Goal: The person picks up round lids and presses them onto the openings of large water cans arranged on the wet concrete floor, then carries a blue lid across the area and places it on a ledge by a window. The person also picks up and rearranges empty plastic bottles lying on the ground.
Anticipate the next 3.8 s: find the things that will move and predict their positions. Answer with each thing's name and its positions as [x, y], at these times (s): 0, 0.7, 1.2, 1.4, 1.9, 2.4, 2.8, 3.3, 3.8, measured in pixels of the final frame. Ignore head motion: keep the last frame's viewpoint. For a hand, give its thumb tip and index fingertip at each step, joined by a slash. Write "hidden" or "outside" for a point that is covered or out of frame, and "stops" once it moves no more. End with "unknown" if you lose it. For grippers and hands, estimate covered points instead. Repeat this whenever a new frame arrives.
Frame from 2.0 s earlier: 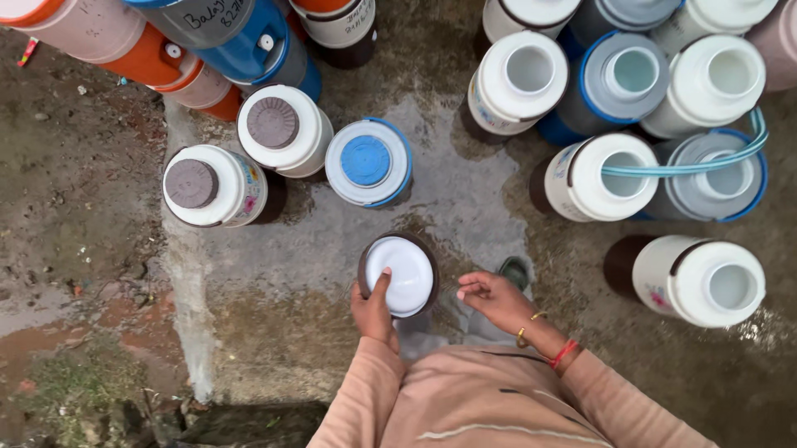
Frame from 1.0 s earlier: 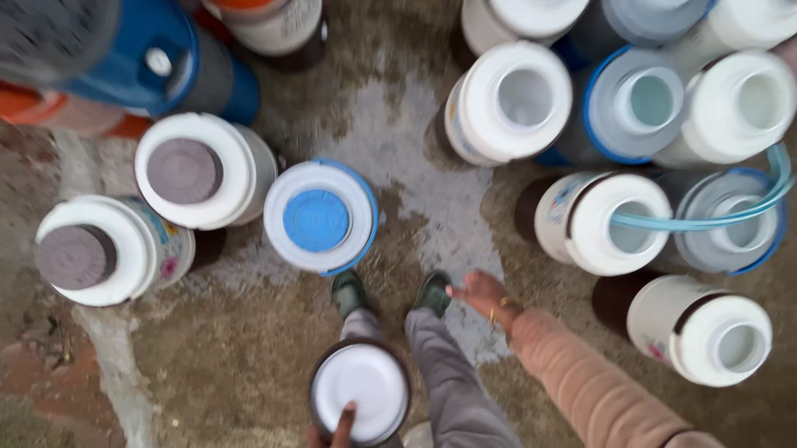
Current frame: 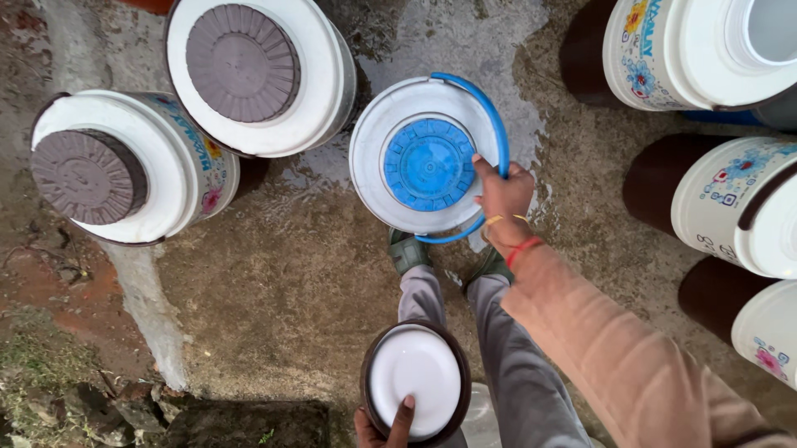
brown round lid with white inside: [415, 381] [418, 359] [404, 342] [421, 334] [506, 327] [617, 290] [637, 272] [635, 246] [648, 258]
grey and blue water can with blue lid: [428, 158] [542, 185] [629, 205] [632, 209] [613, 212] [609, 208] [610, 208] [663, 241] [706, 351]
left hand: [408, 400]/[382, 393] [411, 373]/[386, 360] [390, 366]/[374, 320] [409, 356]/[385, 321] [497, 341]/[472, 313] [611, 300]/[589, 275] [633, 263]/[619, 245] [638, 233]/[619, 220] [649, 246]/[638, 227]
right hand: [469, 158]/[484, 172] [575, 182]/[582, 212] [630, 206]/[624, 218] [647, 228]/[643, 228] [654, 244]/[676, 225] [630, 276]/[632, 264] [645, 231]/[654, 239] [693, 280]/[664, 289] [727, 370]/[711, 376]

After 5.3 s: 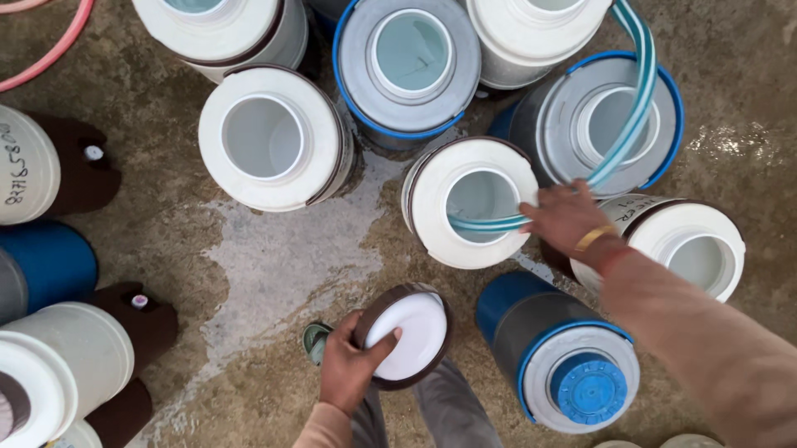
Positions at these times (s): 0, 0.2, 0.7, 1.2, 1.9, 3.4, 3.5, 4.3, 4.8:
brown round lid with white inside: [403, 335] [417, 315] [441, 294] [403, 321] [342, 365] [277, 392] [274, 400] [317, 426] [413, 407]
white and brown water can with flower print: [470, 203] [470, 203] [470, 203] [468, 206] [473, 202] [361, 250] [358, 253] stops
teal striped hose: [616, 156] [670, 189] [696, 127] [645, 126] stops
left hand: [397, 334]/[386, 322] [411, 309]/[402, 297] [432, 290]/[423, 281] [396, 317]/[384, 310] [331, 368]/[323, 361] [267, 401]/[260, 396] [264, 406]/[257, 406] [299, 427]/[292, 422] [401, 405]/[392, 393]
right hand: [528, 234]/[528, 215] [633, 208]/[640, 188] [649, 147]/[670, 134] [461, 197]/[459, 126] [480, 187]/[461, 148] [370, 237]/[381, 238] [373, 230]/[378, 221] [477, 398]/[486, 382] [552, 384]/[562, 338]

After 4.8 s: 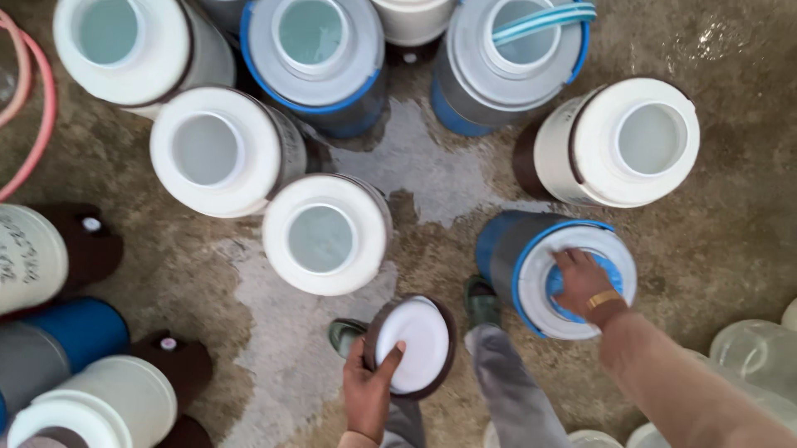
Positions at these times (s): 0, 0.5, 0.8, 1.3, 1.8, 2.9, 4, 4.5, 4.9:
brown round lid with white inside: [411, 346] [474, 329] [470, 320] [432, 318] [403, 313] [393, 312] [457, 330] [445, 249] hidden
grey and blue water can with blue lid: [559, 274] [550, 275] [552, 281] [547, 263] [462, 204] [416, 149] [416, 149] [416, 149] [413, 142]
left hand: [398, 346]/[389, 339] [463, 331]/[451, 332] [460, 324]/[447, 323] [423, 324]/[412, 324] [393, 317]/[380, 318] [386, 318]/[374, 314] [452, 336]/[429, 324] [446, 256]/[414, 230] [428, 217]/[416, 196]
right hand: [558, 299]/[554, 253] [568, 279]/[543, 233] [584, 296]/[584, 292] [568, 326]/[571, 311] [466, 204]/[476, 209] [432, 148]/[443, 91] [400, 174]/[431, 108] [405, 186]/[435, 108] [373, 143]/[445, 100]

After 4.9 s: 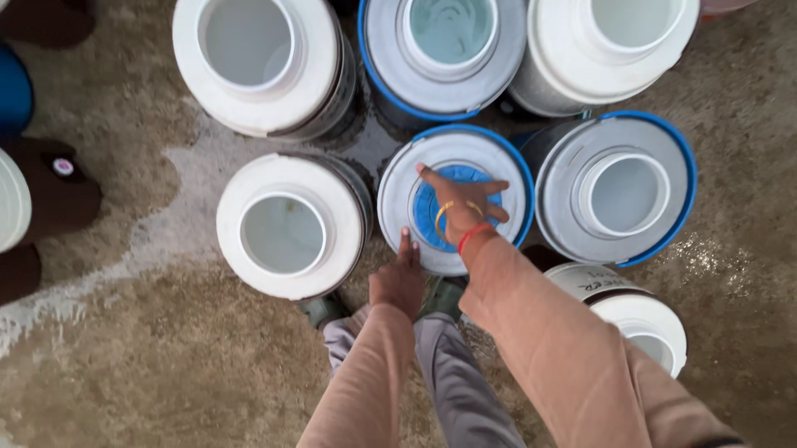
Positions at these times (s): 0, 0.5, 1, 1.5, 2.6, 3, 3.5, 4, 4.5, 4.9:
brown round lid with white inside: hidden hidden hidden hidden hidden hidden [411, 312] [437, 429] outside outside
left hand: [409, 270]/[414, 240] [409, 275]/[419, 241] [414, 272]/[424, 244] [409, 278]/[421, 246] [408, 275]/[421, 242] [410, 275]/[423, 243] [411, 304]/[399, 263] [391, 438]/[358, 350] outside outside
right hand: [419, 173]/[513, 189] [457, 251]/[420, 187] [425, 240]/[485, 164] [463, 250]/[427, 188] [416, 228]/[495, 165] [427, 256]/[430, 165] [455, 269]/[468, 299] [499, 447]/[481, 379] outside outside

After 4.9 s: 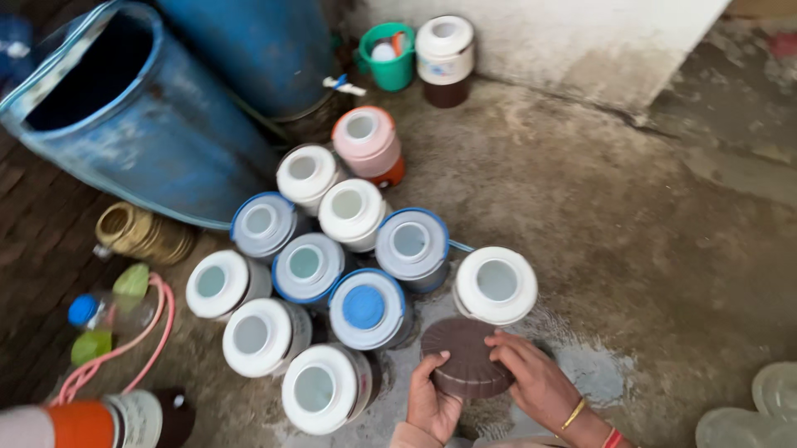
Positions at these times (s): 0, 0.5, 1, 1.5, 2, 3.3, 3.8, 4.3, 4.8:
brown round lid with white inside: [467, 357] [615, 269] [625, 194] [593, 104] [520, 31] [415, 24] [380, 38] stops
left hand: [442, 352]/[453, 337] [624, 263]/[612, 251] [596, 177]/[601, 184] [559, 91]/[550, 109] [501, 18]/[506, 27] [432, 65]/[437, 76] [473, 85]/[475, 88] [445, 51]/[442, 61] [493, 59]/[485, 76]
right hand: [515, 379]/[498, 359] [683, 327]/[680, 290] [706, 196]/[686, 200] [630, 81]/[619, 93] [555, 19]/[549, 8] [418, 9]/[416, 18] [389, 23]/[389, 35] [438, 47]/[442, 54] [468, 58]/[470, 65]

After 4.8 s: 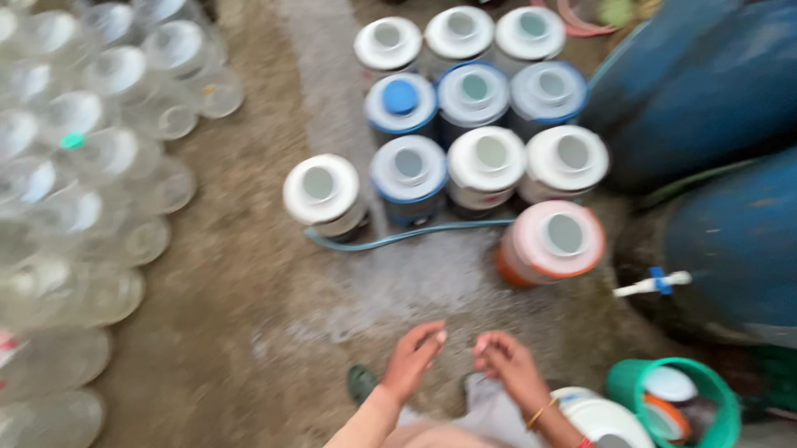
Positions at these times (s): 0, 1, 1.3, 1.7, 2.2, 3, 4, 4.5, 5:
left hand: [441, 337]/[443, 325] [255, 224]/[270, 220] [217, 164]/[232, 165] [192, 125]/[208, 129] [204, 85]/[219, 89] [288, 7]/[297, 11] [370, 25]/[365, 31] [373, 52]/[376, 46] [373, 55]/[373, 60]
right hand: [486, 346]/[480, 345] [290, 214]/[295, 214] [252, 154]/[261, 154] [217, 113]/[237, 115] [226, 83]/[247, 91] [307, 19]/[322, 36] [371, 39]/[362, 68] [374, 64]/[369, 84] [378, 64]/[377, 84]

